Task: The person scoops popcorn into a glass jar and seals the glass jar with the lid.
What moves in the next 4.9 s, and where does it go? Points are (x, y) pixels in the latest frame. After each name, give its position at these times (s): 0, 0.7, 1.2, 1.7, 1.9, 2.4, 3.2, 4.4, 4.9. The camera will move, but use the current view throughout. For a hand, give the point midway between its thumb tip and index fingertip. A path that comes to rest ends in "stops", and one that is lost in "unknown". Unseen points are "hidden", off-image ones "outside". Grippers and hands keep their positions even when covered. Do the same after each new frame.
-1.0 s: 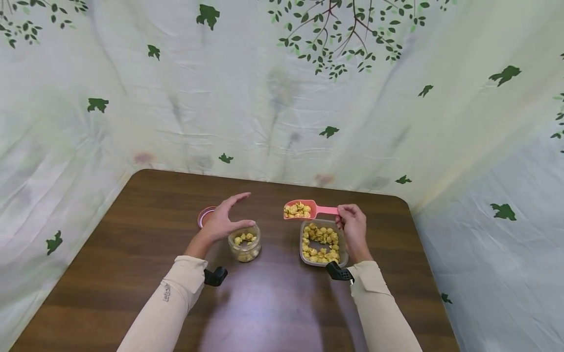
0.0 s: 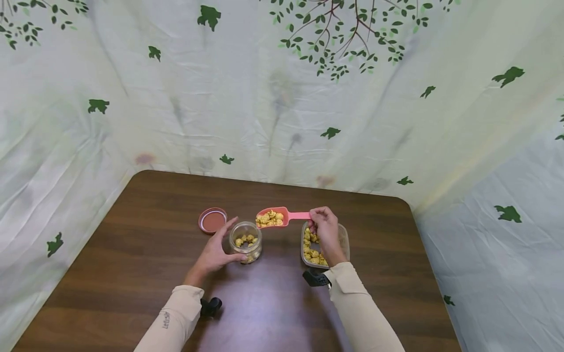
pink plastic scoop: (281, 217) (271, 224) (270, 226) (267, 224) (267, 223) (266, 224) (271, 223) (307, 219) (322, 221)
left hand: (235, 238) (236, 238) (237, 238) (237, 238) (237, 238) (237, 238) (237, 236) (265, 218) (279, 222)
right hand: (303, 211) (292, 216) (291, 217) (284, 213) (281, 212) (278, 212) (290, 213) (330, 211) (345, 214)

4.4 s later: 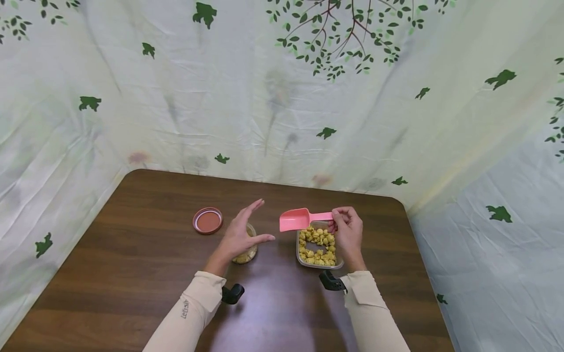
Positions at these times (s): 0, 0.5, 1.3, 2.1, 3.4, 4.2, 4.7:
pink plastic scoop: (303, 219) (318, 221) (337, 234) (348, 245) (346, 250) (337, 251) (336, 252)
left hand: (261, 218) (275, 223) (292, 236) (295, 247) stops
right hand: (326, 211) (341, 214) (359, 227) (368, 236) (365, 239) (353, 241) (352, 240)

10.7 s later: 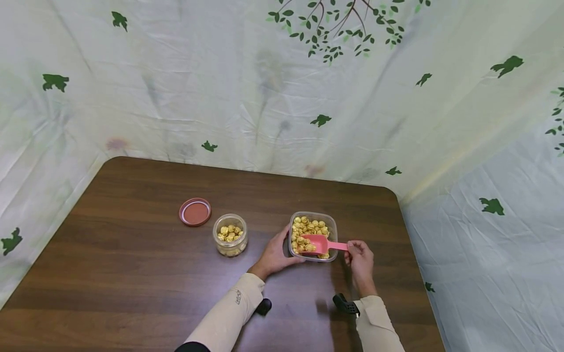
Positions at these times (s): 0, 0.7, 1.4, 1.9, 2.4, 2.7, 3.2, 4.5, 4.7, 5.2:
pink plastic scoop: (323, 244) (326, 240) (327, 233) (325, 225) (315, 215) (305, 210) (285, 209) (255, 219) (254, 220) (251, 221)
left hand: (290, 240) (290, 240) (285, 239) (282, 225) (273, 208) (257, 204) (227, 208) (220, 232) stops
right hand: (340, 243) (346, 241) (348, 233) (348, 223) (338, 213) (328, 207) (308, 202) (278, 209) (276, 209) (270, 209)

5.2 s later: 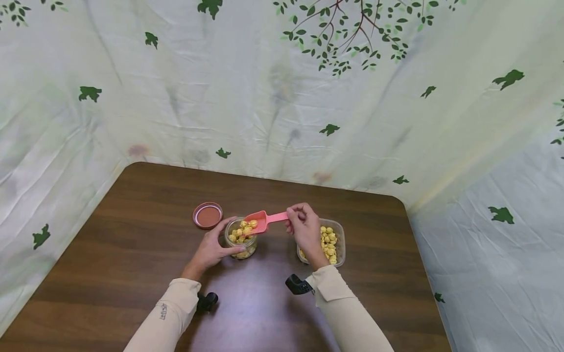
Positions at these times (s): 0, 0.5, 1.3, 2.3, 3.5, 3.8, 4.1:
pink plastic scoop: (262, 221) (262, 218) (274, 219) (319, 217) (339, 233) (340, 239) (341, 244)
left hand: (233, 233) (233, 231) (235, 228) (272, 223) (295, 242) (296, 246) (298, 249)
right hand: (280, 211) (279, 208) (295, 211) (342, 209) (359, 223) (358, 226) (357, 229)

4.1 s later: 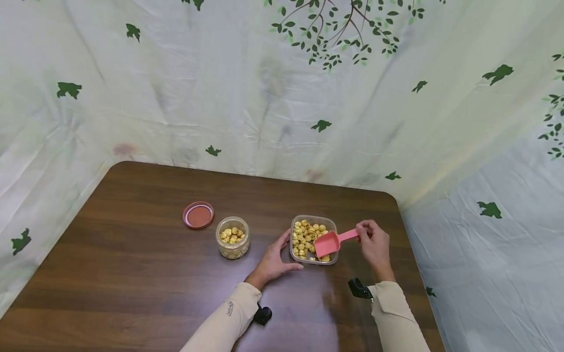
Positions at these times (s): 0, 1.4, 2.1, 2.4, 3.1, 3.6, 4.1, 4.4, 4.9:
pink plastic scoop: (333, 242) (319, 244) (318, 246) (313, 246) (311, 248) (304, 246) (308, 243) (309, 243) (311, 239)
left hand: (289, 247) (286, 239) (287, 241) (287, 241) (286, 242) (279, 238) stops
right hand: (349, 226) (334, 232) (335, 239) (331, 240) (327, 245) (323, 244) (326, 246) stops

